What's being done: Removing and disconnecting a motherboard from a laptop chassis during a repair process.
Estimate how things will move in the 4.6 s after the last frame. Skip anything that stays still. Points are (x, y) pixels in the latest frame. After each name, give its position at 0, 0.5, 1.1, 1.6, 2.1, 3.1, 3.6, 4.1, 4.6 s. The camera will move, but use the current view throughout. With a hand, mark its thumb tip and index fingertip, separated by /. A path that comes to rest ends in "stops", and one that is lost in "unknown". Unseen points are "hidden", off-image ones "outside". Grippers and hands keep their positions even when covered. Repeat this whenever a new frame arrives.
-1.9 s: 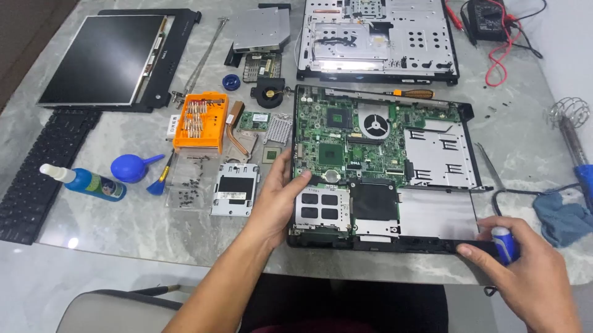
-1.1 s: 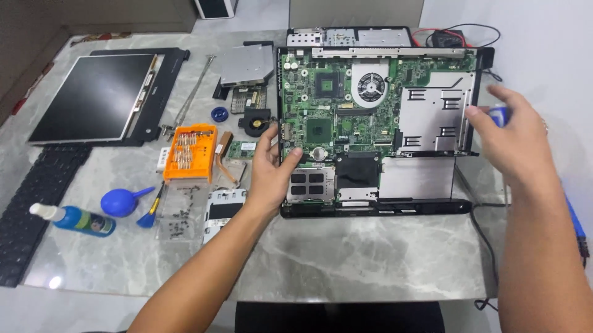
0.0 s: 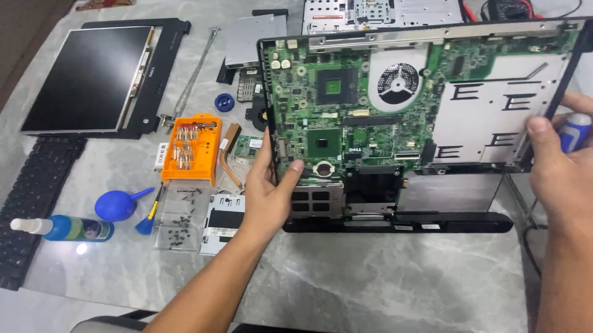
laptop chassis with green motherboard: (403, 137) (404, 139) (406, 142) (408, 150) (413, 162) (412, 168) (413, 169) (415, 174) (415, 177)
blue-handled screwdriver: (573, 135) (574, 134) (572, 136) (571, 135) (558, 131) (557, 132) (560, 133) (561, 133) (565, 133)
left hand: (300, 162)/(269, 126) (298, 163)/(263, 131) (295, 163)/(264, 132) (291, 171)/(266, 135) (295, 215)/(285, 140) (301, 232)/(291, 153) (302, 229)/(294, 150) (305, 238)/(300, 155) (306, 249)/(298, 171)
right hand: (535, 117)/(558, 96) (538, 115)/(562, 99) (539, 117)/(561, 101) (541, 117)/(559, 101) (529, 116)/(541, 102) (527, 119)/(540, 103) (528, 119)/(544, 103) (531, 120)/(547, 104) (535, 121)/(550, 103)

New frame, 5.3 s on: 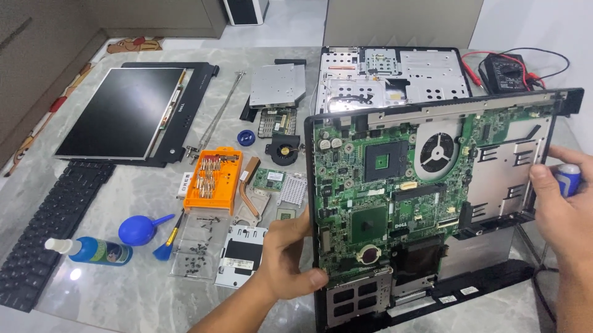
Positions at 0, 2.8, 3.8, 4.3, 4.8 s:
laptop chassis with green motherboard: (426, 213) (423, 211) (413, 249) (411, 263) (414, 263)
blue-handled screwdriver: (566, 180) hidden (524, 199) (516, 196) (514, 196)
left hand: (326, 273)/(318, 200) (303, 186)/(301, 167) (327, 203)/(294, 167) (308, 209)/(304, 180) (309, 203)/(304, 179)

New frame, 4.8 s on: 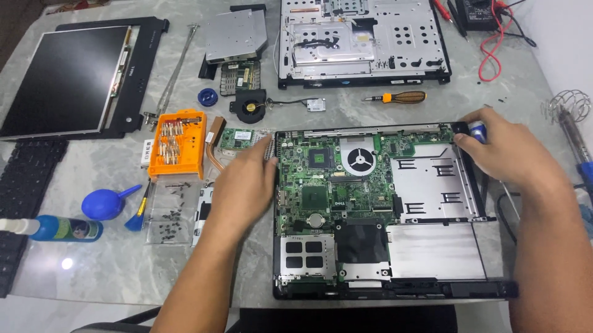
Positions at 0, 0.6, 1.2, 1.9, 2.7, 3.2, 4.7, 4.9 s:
blue-handled screwdriver: (478, 134) (460, 101) (343, 115) (350, 117) stops
metal tweezers: (510, 199) (510, 199) (510, 199) (510, 199) (498, 177) hidden (292, 236) (291, 236)
left hand: (276, 162)/(270, 138) (253, 166)/(258, 132) (251, 164)/(251, 136) (262, 191)/(263, 146) (256, 191)/(250, 174) (254, 192)/(250, 176) (300, 224)/(300, 222) (300, 223)/(300, 222)
right hand: (460, 137)/(467, 127) (473, 102)/(490, 81) (362, 122)/(361, 105) (442, 94)/(441, 89) (493, 169)/(496, 170) (498, 142)/(497, 146) (318, 215)/(321, 214) (317, 215)/(322, 213)

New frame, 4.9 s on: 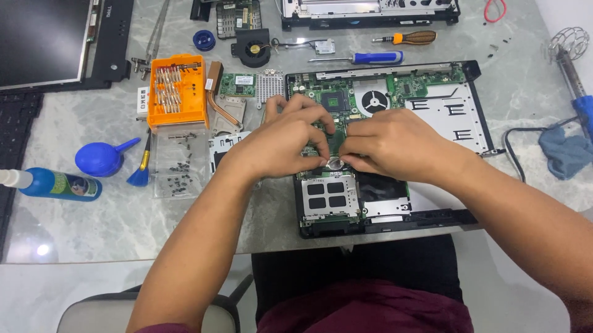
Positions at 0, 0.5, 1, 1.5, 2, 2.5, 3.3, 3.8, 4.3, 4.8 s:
metal tweezers: (341, 156) (340, 160) hidden hidden hidden hidden (382, 132) (389, 142) (379, 141) (370, 148)
silver coin cell battery: (335, 164) (335, 164) hidden hidden hidden hidden (334, 163) (333, 159) (271, 135) (268, 149)
left hand: (324, 165)/(324, 163) (323, 167)/(324, 164) (325, 166)/(323, 163) (321, 162)/(321, 159) (318, 160)/(310, 157) (310, 159)/(322, 140) (333, 173)/(339, 163) (338, 161)/(334, 159) (274, 131)/(268, 139) (274, 139)/(271, 141)
right hand: (343, 153)/(347, 152) (342, 157)/(348, 155) (344, 154)/(350, 158) (342, 154)/(346, 159) (332, 157)/(331, 158) (324, 156)/(324, 155) (381, 139)/(387, 138) (386, 150)/(385, 143) (383, 145)/(373, 148) (369, 153)/(369, 147)

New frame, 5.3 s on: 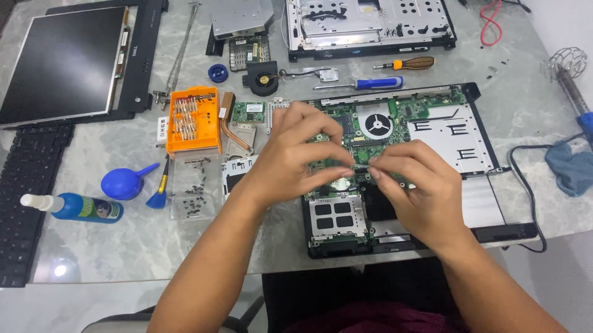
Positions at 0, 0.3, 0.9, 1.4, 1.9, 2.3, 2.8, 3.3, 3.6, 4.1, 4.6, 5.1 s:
laptop chassis with green motherboard: (400, 166) (400, 166) (400, 166) (400, 166) (400, 166) (399, 169) (398, 164) (423, 124) (426, 106) (421, 99) (423, 99) (417, 102)
metal tweezers: (367, 167) (365, 164) (383, 152) (515, 111) hidden hidden hidden hidden hidden hidden hidden hidden
left hand: (352, 177)/(349, 162) (355, 166)/(348, 161) (330, 166)/(329, 147) (306, 133)/(300, 113) (302, 137)/(302, 113) (297, 136)/(300, 111) (290, 124)/(287, 107) (304, 105)/(288, 85) (300, 109)/(292, 81) (313, 122)/(291, 81) (313, 123)/(292, 82) (330, 129)/(288, 83)
right hand: (372, 167)/(372, 163) (370, 165)/(372, 162) (387, 160)/(383, 152) (519, 115)/(520, 113) (493, 106)/(498, 108) (473, 118)/(476, 111) (471, 98)/(487, 87) (545, 44)/(570, 26) (554, 27)/(583, 7) (565, 27)/(581, 16) (569, 28)/(563, 27) (537, 39)/outside

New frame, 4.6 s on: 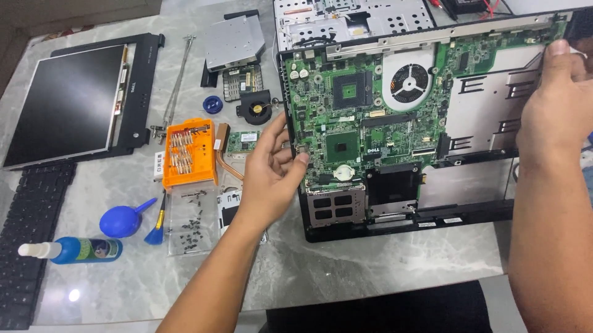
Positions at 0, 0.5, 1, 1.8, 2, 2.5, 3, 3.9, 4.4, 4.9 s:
laptop chassis with green motherboard: (412, 131) (403, 141) (396, 146) (405, 145) (412, 146) (421, 152) (414, 149) (405, 184) (409, 194) (379, 201)
left hand: (304, 155)/(282, 114) (321, 162)/(278, 117) (317, 168)/(276, 118) (321, 172)/(276, 120) (320, 176)/(278, 126) (321, 187)/(280, 137) (324, 177)/(278, 127) (317, 162)/(281, 158) (311, 170)/(281, 193) (293, 158)/(285, 156)
right hand: (562, 46)/(556, 44) (527, 62)/(579, 21) (338, 190)/(336, 164) (344, 191)/(343, 154) (350, 184)/(349, 155) (360, 172)/(361, 138) (427, 135)/(439, 112) (466, 100)/(470, 81) (449, 116)/(457, 98) unknown

